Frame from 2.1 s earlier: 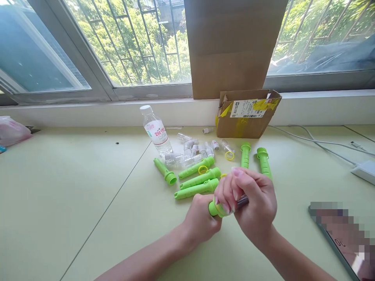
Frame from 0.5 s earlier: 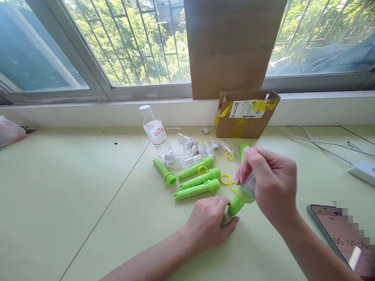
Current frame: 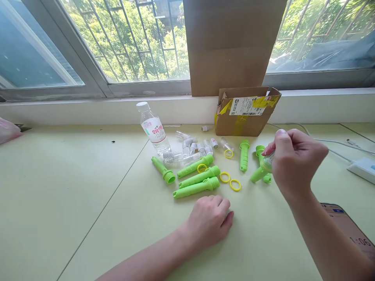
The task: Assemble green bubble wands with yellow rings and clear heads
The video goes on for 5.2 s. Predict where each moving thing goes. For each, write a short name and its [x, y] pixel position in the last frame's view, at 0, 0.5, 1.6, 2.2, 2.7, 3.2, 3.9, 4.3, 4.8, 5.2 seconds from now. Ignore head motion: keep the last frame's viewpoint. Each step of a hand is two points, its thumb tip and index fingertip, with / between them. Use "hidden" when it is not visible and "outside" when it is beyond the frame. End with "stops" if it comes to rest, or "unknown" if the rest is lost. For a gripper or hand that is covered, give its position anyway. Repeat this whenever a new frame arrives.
green wand with clear head: [264, 168] [268, 161] hidden [267, 176] [268, 186] [255, 158] [251, 165] [248, 169] [253, 160] [253, 160]
green wand handle: [261, 158] [261, 158] [261, 158] [254, 163] [249, 166] [242, 165] [242, 169] [242, 170] [243, 170] [245, 160]
green wand handle: [244, 155] [244, 155] [244, 155] [244, 155] [234, 154] [230, 153] [232, 150] stops
right hand: [280, 135]/[270, 152] [254, 139]/[261, 142] unknown

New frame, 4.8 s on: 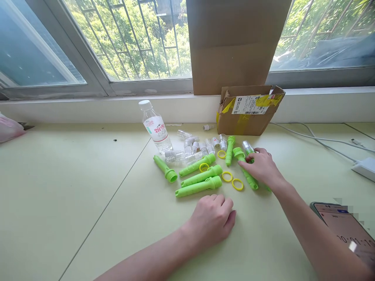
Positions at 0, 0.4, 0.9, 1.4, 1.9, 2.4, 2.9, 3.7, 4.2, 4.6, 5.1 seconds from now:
green wand handle: [246, 169] [248, 159] [241, 179] [241, 184] [237, 189] [236, 193] [238, 191] [249, 180] [250, 178] [250, 178] [250, 171]
yellow ring: [238, 185] [238, 185] [238, 185] [232, 190] [230, 199] [229, 203] [228, 202] [225, 197] [226, 196] [228, 198] [225, 194]
left hand: [230, 211]/[226, 216] [229, 211]/[226, 215] [229, 212]/[227, 213] [224, 205]/[225, 202] [225, 204]/[225, 204] [227, 206]/[226, 203] [228, 206]/[225, 206] [228, 202]/[225, 194] [225, 200]/[228, 202] [225, 202]/[221, 217] [225, 200]/[223, 212]
right hand: [241, 161]/[245, 165] [245, 150]/[247, 156] [231, 170]/[236, 175] [230, 174]/[227, 177] [227, 179]/[218, 177] [223, 184]/[215, 181] [227, 181]/[217, 177] [239, 167]/[240, 177] [242, 165]/[241, 176] [243, 166]/[241, 176] [241, 157]/[243, 169]

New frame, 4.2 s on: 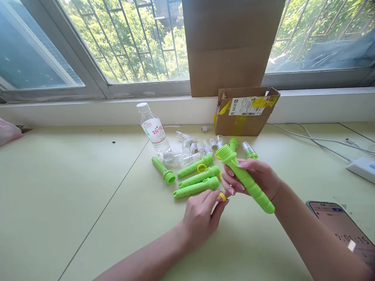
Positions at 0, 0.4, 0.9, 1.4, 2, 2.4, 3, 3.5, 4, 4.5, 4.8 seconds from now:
green wand handle: [245, 179] [245, 179] [245, 171] [244, 170] [221, 173] [220, 180] [225, 184] [230, 199] stops
yellow ring: [223, 197] [224, 198] [222, 194] [213, 189] [204, 187] [195, 177] [203, 182] [208, 181] [209, 185] [213, 186] [214, 185]
left hand: [222, 201]/[225, 202] [221, 202]/[218, 217] [222, 200]/[220, 212] [220, 195]/[217, 183] [205, 184]/[205, 181] [197, 172]/[193, 177] [204, 178]/[201, 181] [208, 182]/[203, 180] [212, 192]/[213, 184] [218, 197]/[215, 187] [222, 199]/[216, 188]
right hand: [237, 166]/[236, 176] [238, 167]/[236, 177] [237, 158]/[238, 170] [233, 158]/[238, 173] [215, 177]/[215, 178] [216, 184]/[214, 185] [218, 186]/[222, 189] [227, 203]/[228, 208] [226, 205]/[220, 202] [227, 202]/[221, 197] [229, 199]/[224, 190]

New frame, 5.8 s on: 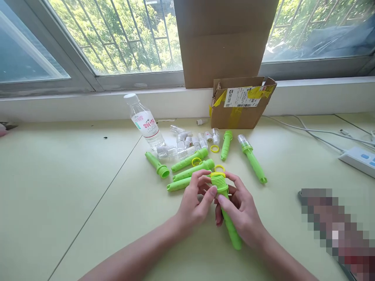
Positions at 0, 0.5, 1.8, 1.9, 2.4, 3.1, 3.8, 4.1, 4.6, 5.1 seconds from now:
green wand handle: [227, 212] [219, 215] [205, 211] [206, 212] [206, 213] [205, 213] [204, 212] [204, 210] [203, 211] [201, 207]
yellow ring: [218, 175] [218, 179] [225, 188] [226, 189] [225, 187] [224, 186] [223, 186] [223, 185] [224, 186] [219, 182]
left hand: [215, 189]/[213, 177] [216, 186]/[225, 183] [219, 193]/[227, 196] [220, 194]/[227, 197] [221, 193]/[229, 193] [219, 192]/[226, 190] [215, 189]/[226, 189] [215, 189]/[224, 190] [214, 189]/[225, 191] [213, 186]/[213, 189]
right hand: [218, 194]/[218, 176] [222, 195]/[220, 180] [227, 195]/[224, 191] [225, 196]/[224, 191] [223, 195]/[218, 180] [221, 194]/[219, 180] [220, 194]/[223, 188] [219, 194]/[228, 193] [218, 193]/[229, 195] [219, 196]/[223, 186]

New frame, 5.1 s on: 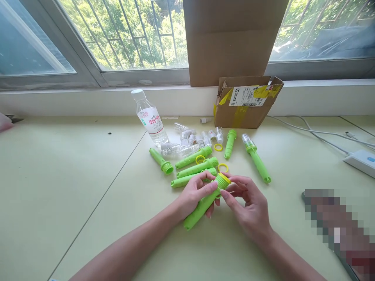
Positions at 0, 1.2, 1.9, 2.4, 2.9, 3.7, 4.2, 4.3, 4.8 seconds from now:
green wand handle: [206, 203] [217, 189] [216, 193] [217, 194] [224, 183] stops
yellow ring: [224, 179] [235, 173] [236, 176] [236, 177] [246, 173] [242, 171] stops
left hand: [218, 183]/[217, 186] [229, 192]/[221, 188] [226, 190]/[224, 189] [223, 186]/[225, 195] [225, 193]/[221, 185] [219, 184]/[217, 192] [226, 194]/[216, 190] [226, 193]/[217, 192] [224, 188]/[220, 192]
right hand: [224, 193]/[229, 183] [229, 185]/[243, 181] [228, 188]/[241, 184] [225, 191]/[241, 185] [234, 182]/[251, 179] [229, 187]/[247, 180] [230, 186]/[248, 181] stops

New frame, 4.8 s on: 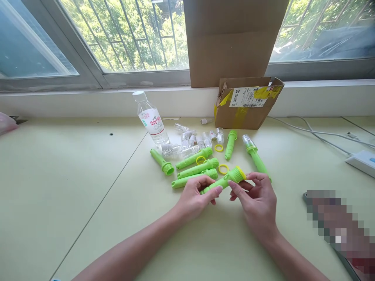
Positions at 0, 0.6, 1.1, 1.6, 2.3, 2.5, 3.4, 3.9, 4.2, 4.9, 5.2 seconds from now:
yellow ring: [241, 173] [242, 172] [244, 172] [235, 167] [237, 168] [236, 169] [240, 176] stops
left hand: [224, 188]/[220, 192] [225, 188]/[220, 195] [225, 187]/[221, 195] [219, 181]/[215, 190] [220, 183]/[218, 192] [220, 184]/[218, 190] [224, 191]/[217, 189] [223, 189]/[215, 188] [225, 194]/[218, 184] [221, 190]/[213, 188] [219, 188]/[211, 189]
right hand: [231, 184]/[247, 180] [233, 184]/[248, 180] [234, 185]/[250, 182] [227, 177]/[238, 174] [229, 177]/[239, 177] [229, 180]/[240, 180] [233, 186]/[245, 183] [232, 187]/[244, 185] [235, 187]/[246, 186] [233, 184]/[243, 181] [233, 186]/[243, 182]

